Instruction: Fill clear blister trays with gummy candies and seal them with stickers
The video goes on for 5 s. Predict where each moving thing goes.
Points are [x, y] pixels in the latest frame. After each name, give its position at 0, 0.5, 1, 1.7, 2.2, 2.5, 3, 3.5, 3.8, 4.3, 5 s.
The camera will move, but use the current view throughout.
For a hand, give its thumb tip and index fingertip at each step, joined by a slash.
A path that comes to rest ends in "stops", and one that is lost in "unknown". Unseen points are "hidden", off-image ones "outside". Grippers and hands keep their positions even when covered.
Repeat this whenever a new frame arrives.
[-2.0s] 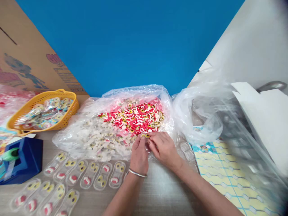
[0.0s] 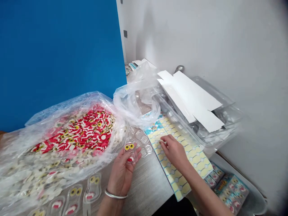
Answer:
clear blister tray: [130, 154] [132, 148] [135, 149] [133, 149] [131, 153] [131, 155] [128, 150] [124, 171] [111, 184] outside outside
clear plastic blister lid: hidden hidden hidden hidden hidden hidden [144, 107] [124, 171] [111, 185] outside hidden
left hand: [133, 151]/[131, 146] [135, 146]/[133, 142] [138, 146]/[137, 142] [136, 146]/[134, 141] [134, 149]/[131, 144] [134, 148]/[130, 144] [123, 146]/[127, 142] [127, 169]/[125, 160] [113, 183]/[112, 173] outside outside
right hand: [162, 142]/[160, 141] [150, 112]/[146, 113] [164, 140]/[161, 134] [146, 109]/[146, 110] [139, 105]/[138, 105] [139, 97]/[138, 94] [143, 108]/[142, 107] [129, 168]/[129, 162] [120, 180]/[120, 175] outside [132, 172]/[131, 172]

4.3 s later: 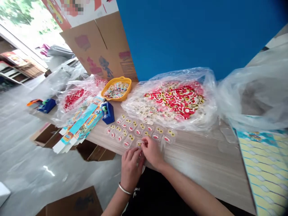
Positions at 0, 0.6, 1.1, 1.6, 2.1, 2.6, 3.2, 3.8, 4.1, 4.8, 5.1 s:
clear blister tray: hidden hidden [222, 129] [201, 132] [188, 117] [184, 117] [188, 120] [186, 119] [186, 117] [187, 118] [192, 121]
yellow eye gummy: hidden hidden hidden hidden hidden [198, 100] [188, 115] [184, 112] [184, 113] [185, 113] [192, 116]
left hand: [144, 156]/[143, 149] [156, 153]/[156, 145] [222, 149]/[215, 141] [200, 131]/[201, 129] [180, 107]/[188, 110] [180, 108]/[187, 110] [188, 112]/[189, 113] [188, 112]/[188, 113] [188, 114]/[186, 113] [192, 113]/[189, 114] [192, 113]/[193, 115]
right hand: [144, 144]/[142, 142] [215, 149]/[210, 148] [217, 138]/[216, 133] [204, 142]/[197, 136] [191, 98]/[189, 99] [197, 101]/[198, 100] [195, 110]/[189, 109] [193, 107]/[192, 109] [192, 114]/[189, 116] [195, 108]/[192, 110] [203, 114]/[201, 114]

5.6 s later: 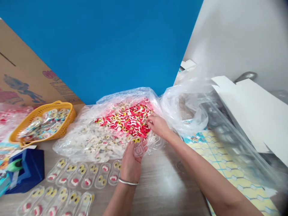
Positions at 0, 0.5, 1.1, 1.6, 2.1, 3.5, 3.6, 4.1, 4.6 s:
clear blister tray: [138, 148] [140, 144] [152, 145] [161, 147] hidden [128, 203] [110, 215] [100, 207] [100, 207]
clear plastic blister lid: hidden hidden hidden hidden [180, 99] [127, 205] outside hidden hidden
yellow eye gummy: [134, 141] [136, 139] [150, 141] [160, 140] hidden [124, 199] [106, 211] hidden hidden
yellow eye gummy: [138, 140] [140, 138] [155, 141] [164, 140] hidden [130, 197] [112, 209] hidden hidden
red and white teeth gummy: hidden [148, 133] [155, 142] [163, 152] hidden hidden hidden hidden outside
left hand: [134, 141]/[137, 139] [135, 138]/[140, 136] [157, 150]/[153, 140] [166, 148]/[161, 140] unknown
right hand: [149, 122]/[146, 124] [149, 134]/[147, 135] [156, 155]/[152, 155] [190, 113]/[186, 112] [179, 98]/[180, 98] [131, 196]/[128, 191] [117, 204]/[114, 201] [112, 205]/[114, 206] [147, 198]/[146, 198]

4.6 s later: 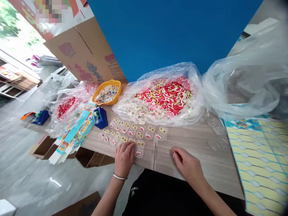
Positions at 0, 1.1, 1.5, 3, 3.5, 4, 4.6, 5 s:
clear blister tray: [216, 125] [213, 125] [205, 131] [209, 138] [181, 130] [165, 123] [177, 129] [180, 128]
red and white teeth gummy: hidden hidden hidden hidden hidden [175, 102] [177, 119] [182, 122]
left hand: [133, 149]/[134, 145] [205, 146]/[206, 142] [213, 131]/[208, 123] [213, 134]/[219, 131] [184, 122]/[186, 122] [166, 115]/[165, 115] [180, 118]/[183, 118] [187, 120]/[186, 120]
right hand: [175, 154]/[173, 154] [218, 128]/[219, 127] [214, 137]/[216, 140] [217, 128]/[211, 127] [193, 116]/[190, 114] [174, 104]/[173, 104] [184, 124]/[178, 123] [194, 122]/[189, 123]

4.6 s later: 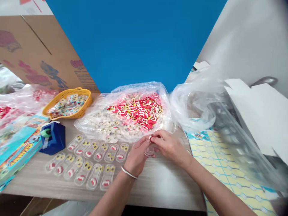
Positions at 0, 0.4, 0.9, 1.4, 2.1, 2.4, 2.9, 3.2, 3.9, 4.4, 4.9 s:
clear blister tray: [150, 148] [154, 147] [159, 152] [157, 152] [155, 148] [155, 147] [146, 134] [143, 127] [146, 126] [148, 132] [144, 133]
red and white teeth gummy: [150, 138] [154, 141] hidden hidden [157, 143] [155, 143] [145, 130] [142, 122] [147, 123] [145, 128] [143, 137]
yellow eye gummy: hidden hidden hidden hidden hidden hidden hidden [150, 116] [151, 124] [152, 133] [147, 129]
left hand: [151, 137]/[155, 137] [158, 140]/[158, 138] [162, 147]/[164, 141] [161, 145]/[161, 142] [157, 143]/[158, 139] [156, 142]/[157, 139] [148, 129]/[147, 128] [142, 122]/[142, 120] [147, 123]/[147, 121] [143, 125]/[146, 124] [145, 129]/[144, 128]
right hand: [156, 143]/[150, 142] [164, 141]/[161, 142] [165, 147]/[162, 146] [162, 146]/[160, 149] [160, 156]/[156, 156] [161, 155]/[159, 154] [169, 125]/[166, 127] [151, 116]/[151, 117] [149, 133]/[146, 134] [155, 131]/[150, 130] [156, 116]/[154, 118]

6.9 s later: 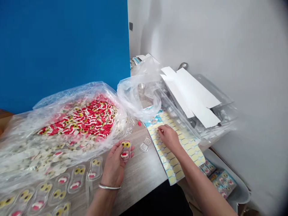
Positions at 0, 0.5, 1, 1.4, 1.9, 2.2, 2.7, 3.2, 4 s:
clear blister tray: [125, 150] [129, 150] [128, 146] [137, 163] [136, 161] [136, 161] [136, 157] [129, 147] [133, 170]
clear plastic blister lid: hidden hidden hidden hidden hidden hidden hidden [142, 92] [133, 166]
red and white teeth gummy: [124, 155] [128, 155] [127, 150] [135, 167] [134, 166] [135, 167] [134, 161] [127, 151] hidden
yellow eye gummy: [128, 145] [132, 145] [130, 141] [141, 159] [138, 156] [139, 156] [139, 151] [132, 143] [134, 165]
yellow eye gummy: [124, 144] [128, 144] [126, 140] [137, 157] [134, 155] [135, 155] [135, 150] [128, 141] [129, 164]
left hand: [124, 146]/[124, 142] [129, 144]/[127, 142] [125, 139]/[128, 137] [125, 148]/[141, 151] [129, 154]/[135, 151] [130, 155]/[136, 151] [131, 152]/[135, 145] [122, 141]/[127, 138] [136, 174]/[133, 157]
right hand: [159, 132]/[157, 132] [148, 99]/[146, 99] [150, 103]/[148, 103] [136, 153]/[134, 154] [147, 127]/[142, 126] [199, 164]/[188, 160] [155, 112]/[151, 112] [143, 95]/[141, 96] [137, 157]/[138, 158]

